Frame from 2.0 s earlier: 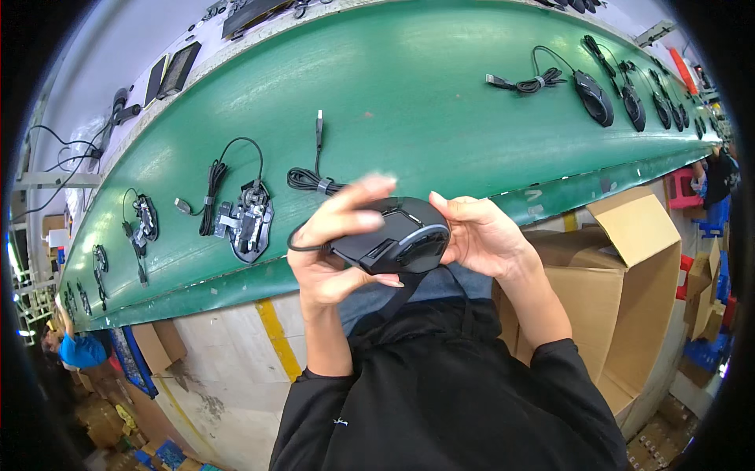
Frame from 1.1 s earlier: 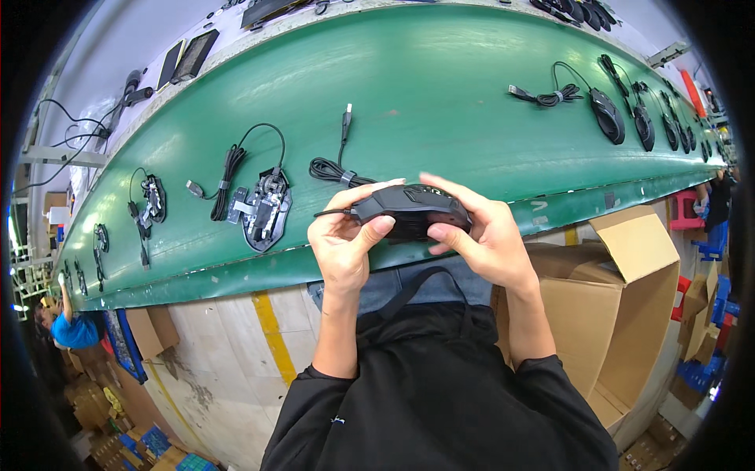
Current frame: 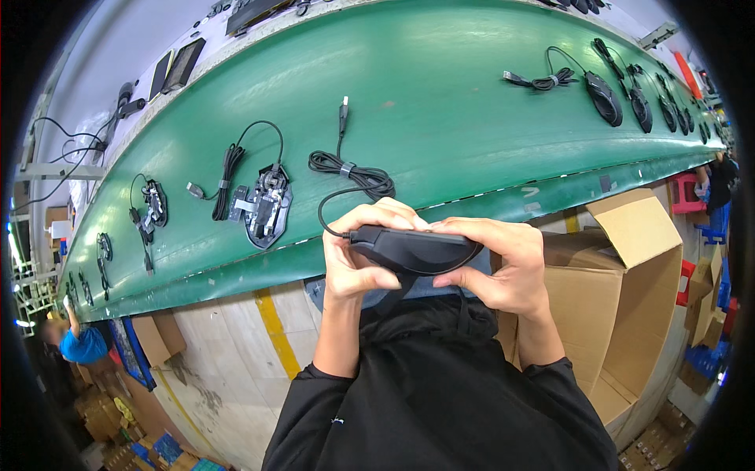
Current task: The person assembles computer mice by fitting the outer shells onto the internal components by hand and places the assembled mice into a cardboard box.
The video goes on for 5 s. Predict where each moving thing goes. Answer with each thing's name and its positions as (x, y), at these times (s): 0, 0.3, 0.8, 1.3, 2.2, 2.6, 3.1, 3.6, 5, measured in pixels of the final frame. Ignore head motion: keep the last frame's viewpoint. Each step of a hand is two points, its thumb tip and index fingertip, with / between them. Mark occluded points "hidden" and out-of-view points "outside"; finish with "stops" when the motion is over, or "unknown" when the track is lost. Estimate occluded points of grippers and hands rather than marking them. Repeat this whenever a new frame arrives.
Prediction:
black wired mouse: (415, 250) (412, 251) (416, 251) (398, 220) (377, 266) (370, 263) (364, 270) (384, 262) (502, 108)
wired mouse base with circuit boards: (268, 207) (268, 207) (268, 207) (268, 207) (268, 207) (268, 207) (268, 207) (268, 207) (299, 200)
left hand: (397, 286)/(401, 228) (410, 281)/(395, 234) (393, 274)/(395, 230) (394, 262)/(373, 204) (385, 283)/(361, 246) (345, 292)/(340, 250) (359, 318)/(340, 251) (357, 299)/(359, 215) (255, 206)/(261, 196)
right hand: (443, 274)/(445, 227) (435, 276)/(434, 229) (437, 279)/(438, 224) (408, 253)/(417, 199) (389, 275)/(394, 240) (383, 282)/(378, 227) (386, 295)/(388, 245) (401, 298)/(406, 238) (318, 185)/(314, 189)

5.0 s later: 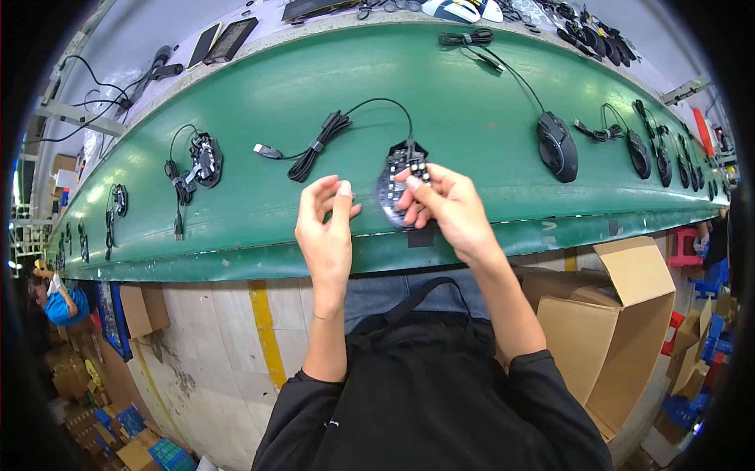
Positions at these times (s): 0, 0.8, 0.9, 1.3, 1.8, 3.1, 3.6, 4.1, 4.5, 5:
wired mouse base with circuit boards: (402, 185) (391, 200) (387, 200) (376, 200) (367, 200) (352, 213) (354, 222) (365, 213) (350, 215) (322, 225)
left hand: (339, 183)/(339, 176) (408, 205)/(376, 148) (405, 205)/(375, 150) (402, 207)/(377, 151) (389, 211)/(371, 153) (377, 217)/(361, 156) (367, 203)/(353, 163) (365, 201)/(347, 160) (351, 201)/(333, 161) (345, 199)/(337, 163)
right hand: (408, 178)/(397, 181) (421, 201)/(424, 171) (421, 209)/(423, 176) (407, 221)/(411, 192) (398, 227)/(399, 199) (391, 212)/(394, 200) (468, 286)/(468, 260) (580, 327)/(582, 323) (586, 330)/(592, 326) (619, 370)/(629, 371)

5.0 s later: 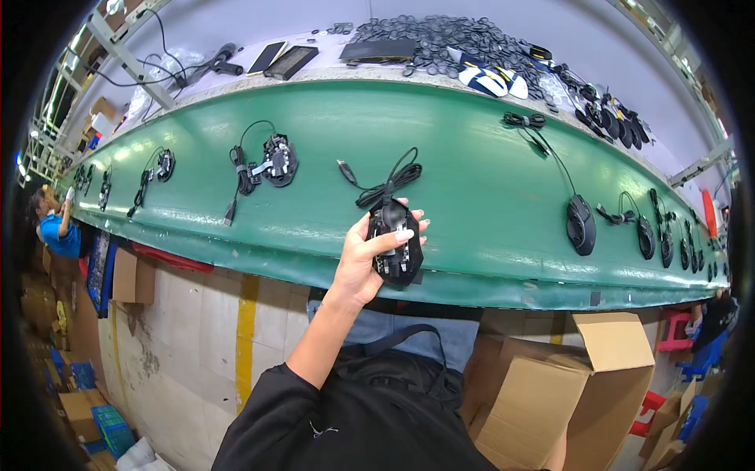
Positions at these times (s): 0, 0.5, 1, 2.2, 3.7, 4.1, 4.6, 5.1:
wired mouse base with circuit boards: (395, 244) (358, 221) (346, 229) (356, 252) (358, 251) (357, 255) (358, 259) (365, 256)
black mouse top shell: hidden hidden (451, 217) (377, 256) (369, 245) (366, 250) (352, 278) (361, 274)
left hand: (406, 230)/(402, 199) (360, 205)/(364, 186) (353, 215)/(357, 198) (348, 220)/(364, 211) (336, 232)/(342, 212) (330, 211)/(361, 206) (326, 269)/(342, 233) (310, 253)/(343, 226)
right hand: (599, 430)/(609, 432) (651, 404)/(659, 413) (466, 161)/(474, 157) (361, 281)/(382, 208) (386, 259)/(397, 230) (394, 268)/(389, 228) (372, 299)/(387, 259) (377, 295)/(394, 255)

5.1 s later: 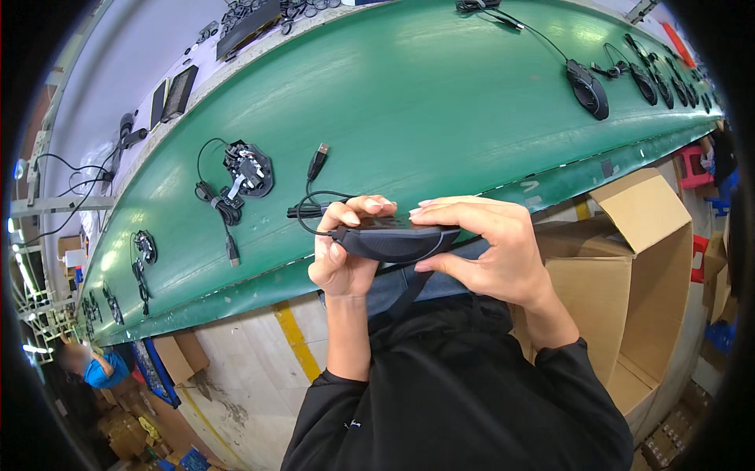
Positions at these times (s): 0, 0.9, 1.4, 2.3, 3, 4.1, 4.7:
wired mouse base with circuit boards: (394, 232) (475, 190) (427, 190) (538, 98) (545, 89) (541, 79) (548, 88)
black mouse top shell: (394, 245) (477, 200) (431, 198) (537, 93) (546, 84) (542, 76) (549, 82)
left hand: (336, 260)/(353, 212) (471, 221)/(462, 172) (448, 202)/(441, 162) (314, 165)/(307, 145) (280, 252)/(277, 240) (281, 247)/(283, 237) (268, 229)/(267, 216)
right hand: (425, 263)/(424, 217) (475, 217)/(496, 171) (444, 216)/(465, 165) (538, 86)/(556, 85) (529, 89)/(551, 57) (499, 71)/(515, 40) (298, 176)/(298, 119)

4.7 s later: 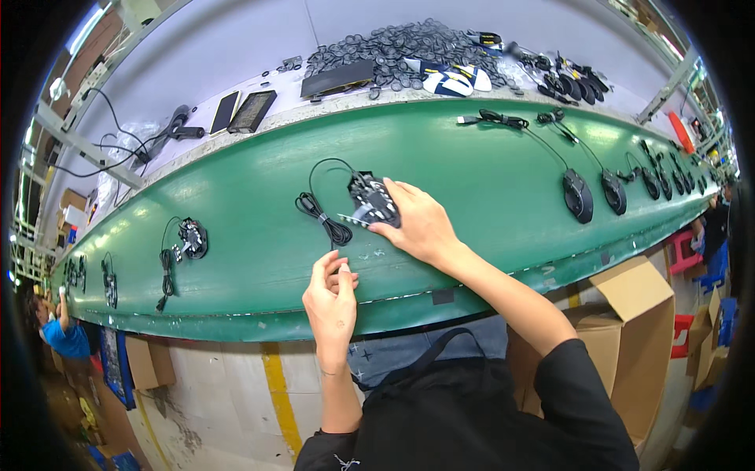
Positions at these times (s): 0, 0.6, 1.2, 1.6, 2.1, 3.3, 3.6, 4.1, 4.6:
wired mouse base with circuit boards: (375, 201) (413, 262) (411, 247) (404, 247) (398, 246) (389, 248) (386, 248) (378, 249) (377, 250)
left hand: (344, 264)/(340, 253) (388, 232)/(398, 213) (418, 247)/(390, 210) (414, 250)/(387, 211) (413, 247)/(388, 211) (402, 250)/(385, 210) (395, 259)/(383, 209) (389, 260)/(377, 209) (410, 258)/(376, 211)
right hand: (377, 228)/(390, 181) (420, 241)/(411, 225) (432, 253)/(432, 236) (419, 262)/(422, 244) unknown

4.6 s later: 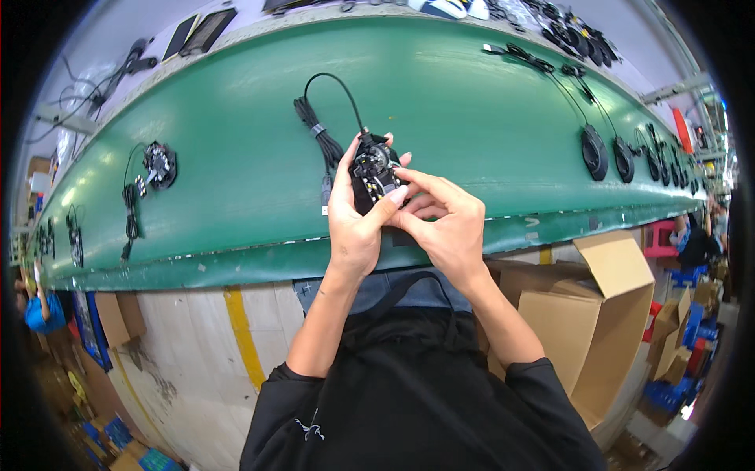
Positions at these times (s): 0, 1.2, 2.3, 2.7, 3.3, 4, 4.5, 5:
wired mouse base with circuit boards: (377, 177) (381, 183) (360, 194) (350, 211) (363, 224) (369, 233) (372, 228) (389, 249)
black mouse top shell: hidden hidden (422, 170) (358, 198) (368, 234) (370, 215) (376, 213) (388, 261)
left hand: (408, 190)/(369, 133) (387, 189)/(369, 132) (354, 192)/(348, 143) (357, 199)/(342, 155) (302, 237)/(311, 204) (353, 230)/(331, 193) (302, 200)/(348, 163) (386, 295)/(381, 237)
right hand: (396, 212)/(403, 170) (562, 288)/(569, 287) (414, 190)/(424, 136) (360, 236)/(358, 164) (384, 276)/(396, 210) (385, 244)/(392, 194) (414, 229)/(412, 192) (412, 278)/(427, 225)

